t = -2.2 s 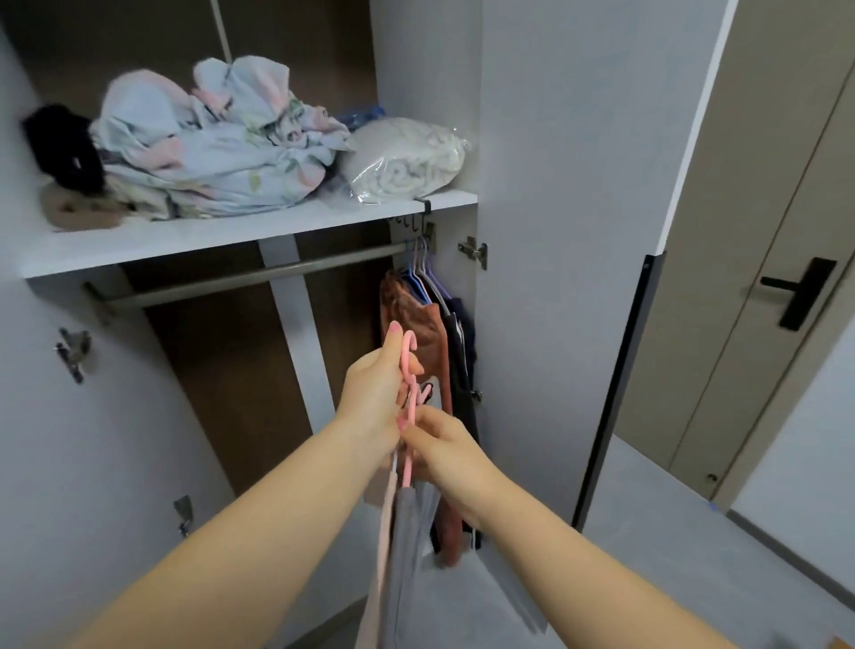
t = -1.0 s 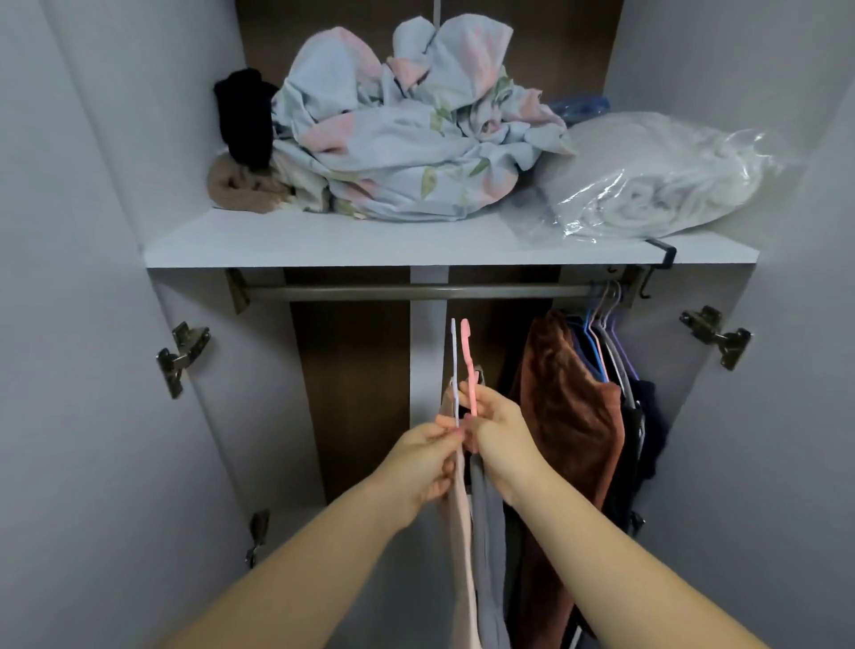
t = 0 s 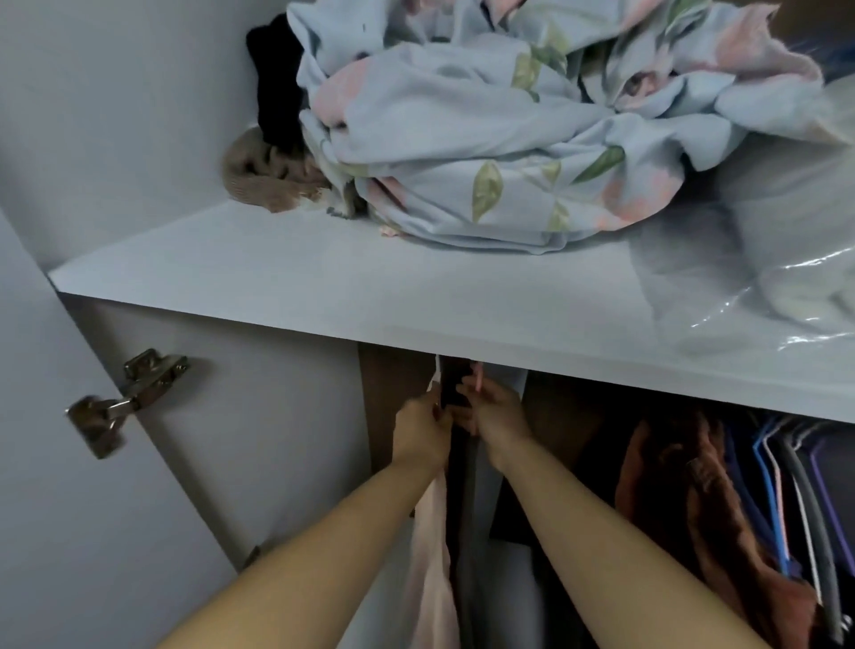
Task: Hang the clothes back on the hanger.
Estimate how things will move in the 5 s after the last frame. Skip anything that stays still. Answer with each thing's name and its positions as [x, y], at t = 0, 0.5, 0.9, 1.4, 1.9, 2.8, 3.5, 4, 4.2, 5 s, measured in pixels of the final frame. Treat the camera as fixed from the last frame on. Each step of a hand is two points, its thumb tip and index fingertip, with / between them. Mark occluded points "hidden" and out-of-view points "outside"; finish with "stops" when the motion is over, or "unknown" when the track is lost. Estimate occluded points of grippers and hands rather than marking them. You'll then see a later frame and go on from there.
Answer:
gray and pale pink tops on hangers: [452, 542] [445, 554] [439, 557] [353, 544] [316, 533] [318, 542] [294, 496] [309, 466] [309, 466] hidden
left hand: [440, 410]/[446, 379] [434, 437]/[427, 381] [402, 437]/[407, 377] [307, 409]/[310, 374] [292, 402]/[282, 355] [278, 404]/[269, 357] [244, 429]/[254, 416] outside outside unknown
right hand: [465, 390]/[460, 378] [472, 438]/[474, 426] [466, 444]/[465, 433] [335, 422]/[333, 415] [303, 408]/[297, 417] [293, 396]/[298, 393] [277, 412]/[294, 421] outside outside unknown

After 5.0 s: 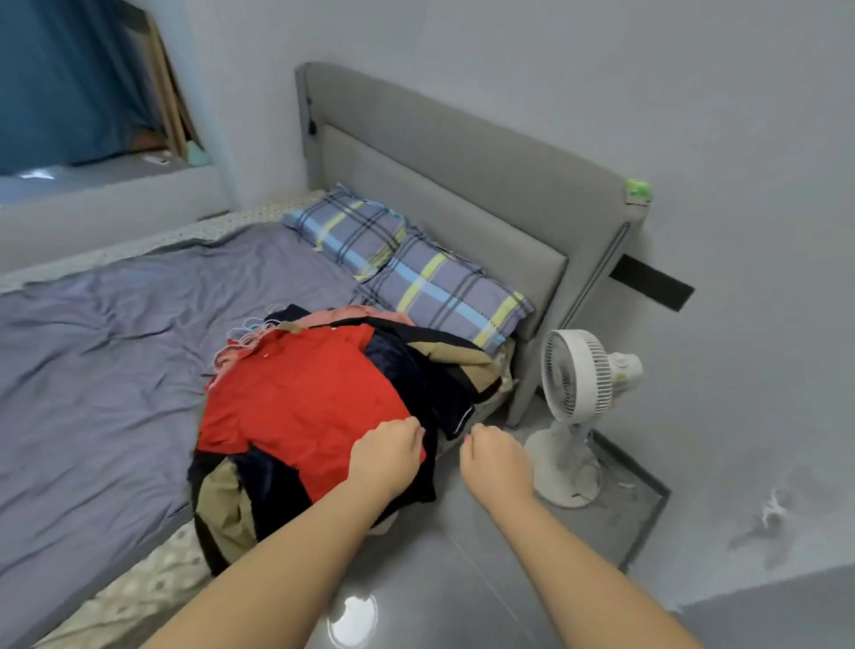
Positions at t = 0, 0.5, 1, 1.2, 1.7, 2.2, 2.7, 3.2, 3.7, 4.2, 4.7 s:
red shirt and dark garment on hangers: [314, 401] [314, 401] [314, 401] [314, 401] [314, 401] [314, 401] [349, 451] [341, 452] [334, 427] [323, 401] [329, 414]
left hand: [417, 424]/[408, 443] [267, 385]/[263, 402] [226, 354]/[218, 368] [231, 363]/[221, 373] [238, 367]/[228, 374] [247, 371]/[239, 386] [245, 381]/[240, 393] [244, 371]/[239, 385] [254, 338]/[244, 352] [227, 296]/[220, 291] [239, 302]/[236, 299]
right hand: [470, 431]/[475, 449] [325, 361]/[333, 369] [298, 325]/[304, 320] [300, 318]/[306, 312] [293, 331]/[297, 324] [286, 349]/[305, 341] [286, 355]/[305, 349] [285, 351]/[304, 346] [293, 319]/[309, 317] [291, 295]/[309, 292] [303, 299]/[311, 296]

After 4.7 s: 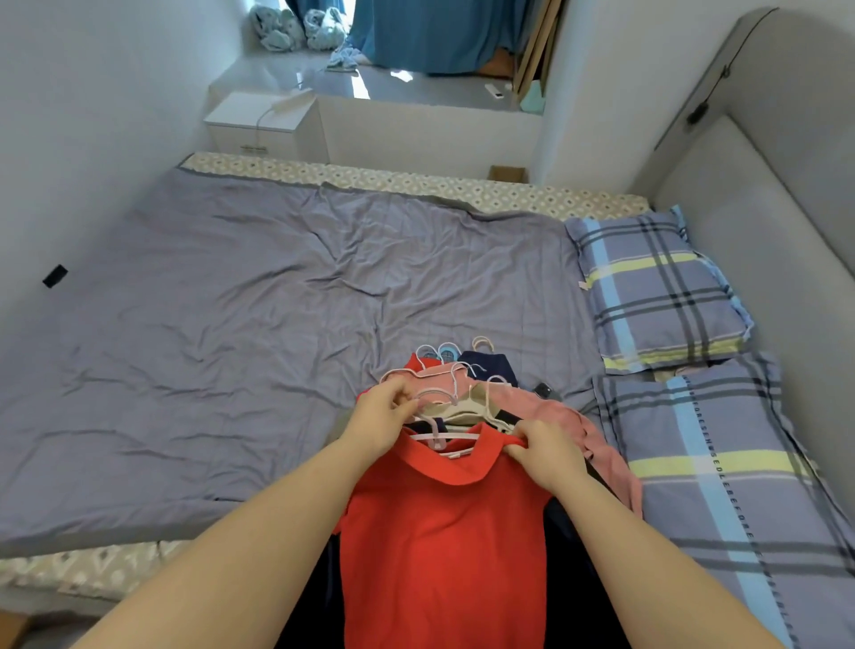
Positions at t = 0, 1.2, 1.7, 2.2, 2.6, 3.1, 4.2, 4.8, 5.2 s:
red shirt and dark garment on hangers: [448, 549] [464, 528] [453, 542] [460, 542] [455, 531] [470, 573] outside outside hidden
left hand: [417, 407]/[412, 408] [455, 415]/[437, 417] [443, 427]/[430, 433] [444, 427]/[430, 434] [448, 426]/[435, 425] [448, 463]/[420, 418] unknown
right hand: [505, 444]/[518, 453] [517, 438]/[526, 438] [501, 440]/[517, 458] [501, 441]/[516, 456] [509, 447]/[527, 457] [507, 464]/[535, 483] unknown

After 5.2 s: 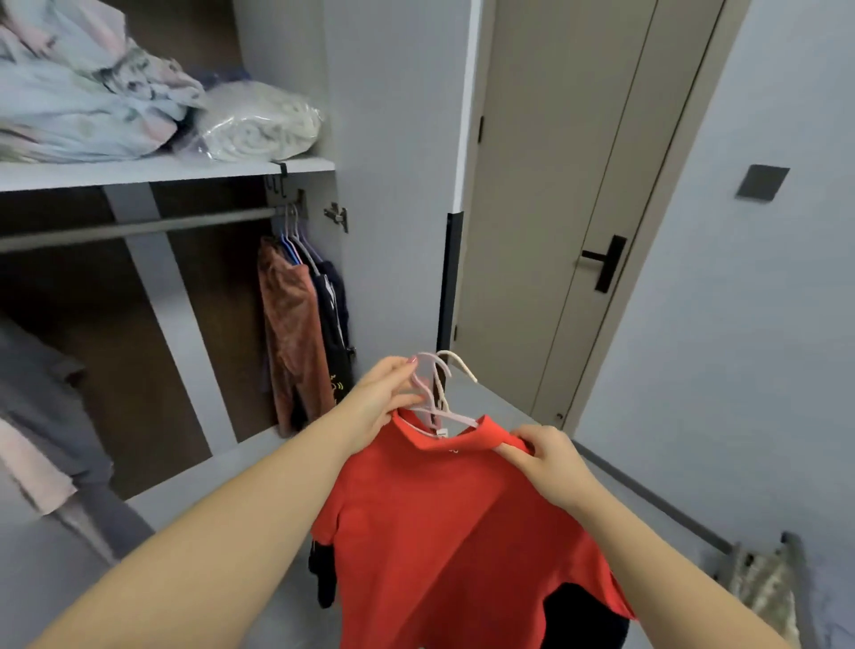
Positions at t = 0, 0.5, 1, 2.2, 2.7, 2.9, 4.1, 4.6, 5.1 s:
red shirt and dark garment on hangers: [448, 542] [323, 511] [249, 461] [153, 350] [134, 325] [145, 322] [179, 347] [110, 358] [48, 375]
left hand: [418, 361]/[425, 370] [259, 351]/[246, 390] [167, 335]/[169, 361] [88, 253]/[94, 259] [84, 261]/[97, 280] [108, 242]/[113, 253] [111, 279]/[125, 295] [27, 298]/[42, 317] outside
right hand: [496, 443]/[518, 462] [352, 414]/[364, 424] [273, 380]/[265, 368] [100, 303]/[111, 298] [89, 268]/[98, 261] [109, 253]/[106, 247] [142, 264]/[142, 263] [59, 278]/[56, 282] outside

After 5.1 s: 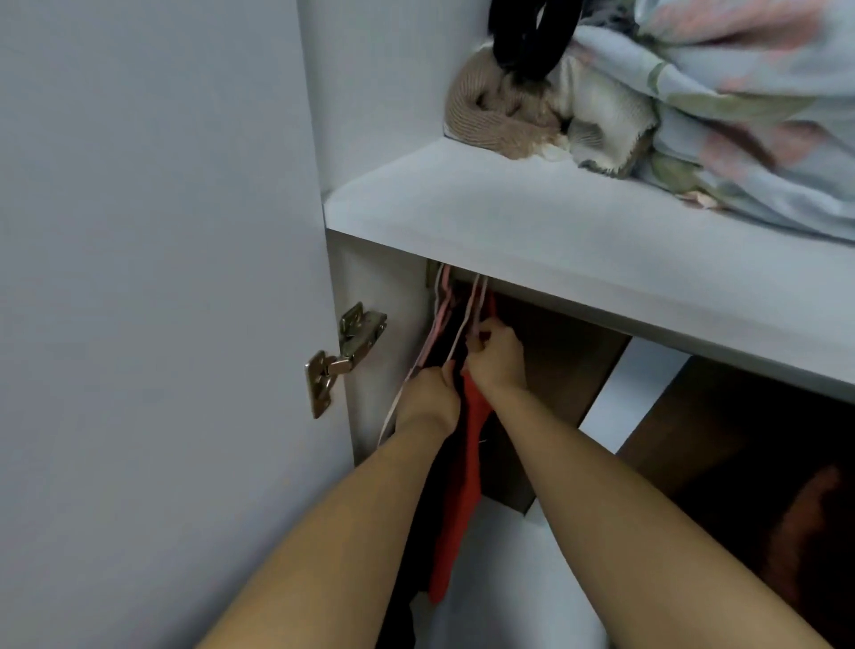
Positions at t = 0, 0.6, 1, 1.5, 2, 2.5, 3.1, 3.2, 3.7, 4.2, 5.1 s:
red shirt and dark garment on hangers: [452, 495] [466, 492] [475, 493] [480, 488] [474, 546] outside hidden hidden hidden hidden hidden
left hand: [443, 360]/[446, 384] [454, 365]/[455, 384] [453, 365]/[454, 380] [448, 387]/[452, 391] [422, 440]/[423, 458] unknown
right hand: [477, 340]/[468, 337] [487, 340]/[479, 333] [490, 342]/[485, 333] [480, 335]/[480, 331] [498, 371]/[492, 368] outside unknown

